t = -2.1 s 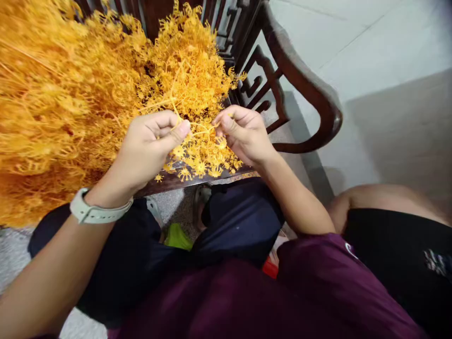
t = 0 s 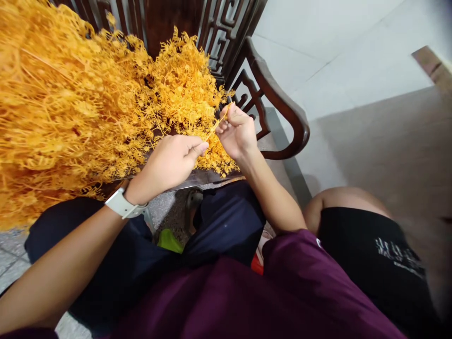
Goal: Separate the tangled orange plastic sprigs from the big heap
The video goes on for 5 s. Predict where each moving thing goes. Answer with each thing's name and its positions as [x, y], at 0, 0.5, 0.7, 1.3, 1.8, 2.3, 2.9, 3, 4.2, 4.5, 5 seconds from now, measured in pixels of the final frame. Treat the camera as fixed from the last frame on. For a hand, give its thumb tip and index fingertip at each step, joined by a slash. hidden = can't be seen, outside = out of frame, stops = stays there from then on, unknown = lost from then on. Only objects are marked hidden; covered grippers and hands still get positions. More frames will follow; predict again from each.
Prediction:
orange plastic sprig: [210, 134] [185, 178] [181, 156] [184, 152] [178, 147] [189, 145] [204, 142] [207, 144] [212, 168] [206, 179] [195, 182]
left hand: [204, 146]/[188, 159] [200, 155]/[193, 168] [194, 139]/[187, 152] [194, 135]/[188, 149] [183, 115]/[186, 127] [184, 119]/[193, 120] [197, 139]/[193, 111] [205, 150]/[207, 126] [206, 156]/[200, 175] [206, 165]/[194, 182] [209, 160]/[187, 171]
right hand: [225, 99]/[224, 114] [239, 102]/[242, 118] [228, 121]/[231, 127] [226, 129]/[225, 126] [212, 141]/[211, 142] [209, 138]/[207, 127] [222, 129]/[214, 146] [219, 133]/[215, 147] [215, 143]/[211, 154] [215, 157]/[210, 162] [231, 154]/[217, 161]

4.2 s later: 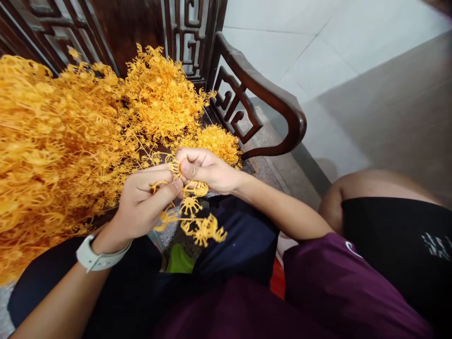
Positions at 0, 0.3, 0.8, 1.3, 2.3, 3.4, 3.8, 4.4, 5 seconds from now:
orange plastic sprig: [187, 196] [180, 212] [162, 223] [142, 223] [167, 176] [175, 202] [166, 244] [170, 184] [169, 190]
left hand: [181, 181]/[177, 205] [181, 192]/[168, 216] [178, 190]/[156, 207] [152, 167]/[128, 190] [163, 159]/[164, 149] [193, 184]/[185, 194] [188, 229]/[163, 239] [176, 164]/[163, 182] [185, 170]/[173, 182]
right hand: [176, 173]/[186, 178] [180, 189]/[185, 188] [196, 183]/[191, 187] [204, 136]/[207, 153] [215, 137]/[220, 138] [187, 181]/[183, 177] [229, 157]/[230, 145] [168, 170]/[174, 166] [170, 172]/[177, 170]

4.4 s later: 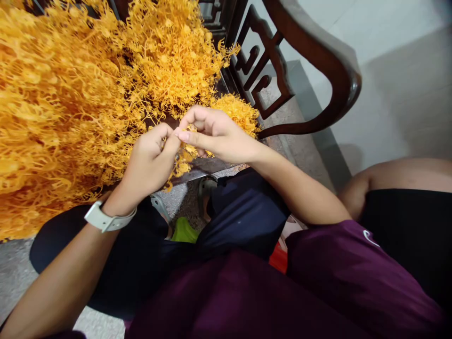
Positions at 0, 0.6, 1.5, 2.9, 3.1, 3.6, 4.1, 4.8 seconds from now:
orange plastic sprig: [180, 155] [180, 161] [97, 206] [175, 146] [174, 156] [206, 135] [168, 123] [180, 132]
left hand: [188, 132]/[172, 153] [200, 138]/[183, 153] [30, 128]/[60, 172] [186, 124]/[175, 121] [214, 149]/[193, 153] [197, 140]/[191, 158] [178, 111]/[163, 130] [199, 128]/[189, 148]
right hand: [180, 136]/[185, 135] [182, 139]/[189, 140] [241, 116]/[240, 121] [177, 136]/[181, 130] [193, 104]/[203, 109] [277, 16]/[268, 60] [213, 120]/[208, 85] [206, 122]/[193, 132]

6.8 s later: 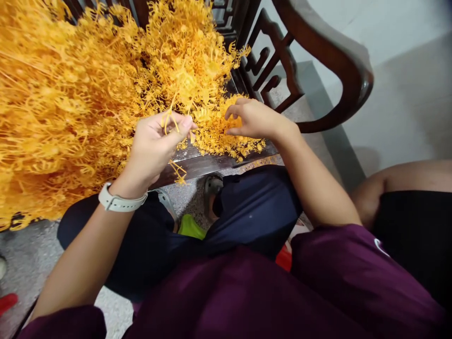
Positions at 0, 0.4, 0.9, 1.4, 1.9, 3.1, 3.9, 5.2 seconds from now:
orange plastic sprig: [177, 111] [188, 117] [188, 113] [170, 110] [186, 121] [194, 131] [200, 134] [180, 135]
left hand: [199, 119]/[193, 134] [207, 126]/[201, 136] [198, 118]/[189, 128] [183, 119]/[185, 121] [198, 132]/[199, 136] [203, 139]/[205, 138] [210, 136]/[208, 145] [189, 134]/[173, 154]
right hand: [227, 132]/[226, 120] [207, 123]/[207, 132] [207, 96]/[218, 105] [220, 118]/[230, 114] [222, 131]/[215, 125] [235, 122]/[233, 119] [212, 86]/[223, 110] [227, 117]/[228, 123]

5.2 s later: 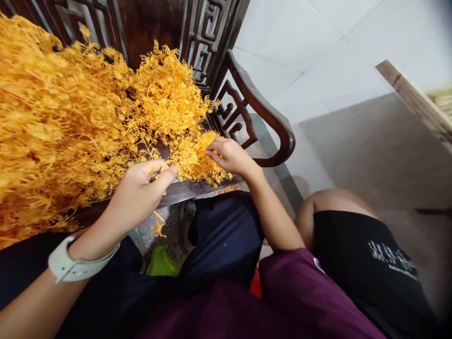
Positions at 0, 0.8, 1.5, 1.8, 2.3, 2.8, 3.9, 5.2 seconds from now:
orange plastic sprig: [168, 169] [174, 169] [168, 168] [169, 174] [177, 180] [180, 173] [177, 181] [172, 166]
left hand: [176, 169]/[159, 187] [179, 171]/[161, 190] [173, 168]/[162, 191] [176, 171]/[165, 187] [184, 176]/[167, 195] [191, 168]/[174, 187] [187, 179]/[191, 172] [169, 180]/[177, 159]
right hand: [206, 152]/[206, 157] [189, 160]/[196, 165] [207, 147]/[218, 152] [213, 152]/[213, 147] [199, 179]/[192, 163] [192, 144]/[202, 146] [202, 176]/[188, 164] [180, 171]/[191, 178]

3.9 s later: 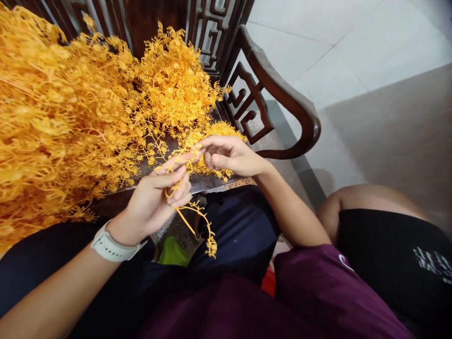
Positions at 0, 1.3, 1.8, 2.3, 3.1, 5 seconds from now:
orange plastic sprig: [182, 174] [177, 158] [151, 137] [155, 145] [160, 167] [187, 176]
left hand: [192, 171]/[197, 164] [175, 172]/[183, 151] [170, 148]/[153, 114] [172, 153]/[168, 132] [157, 130]/[166, 142] [213, 182]/[200, 200]
right hand: [209, 168]/[194, 156] [185, 163]/[197, 170] [225, 147]/[223, 145] [232, 153]/[230, 149] [188, 197]/[187, 186] [236, 98]/[228, 114]

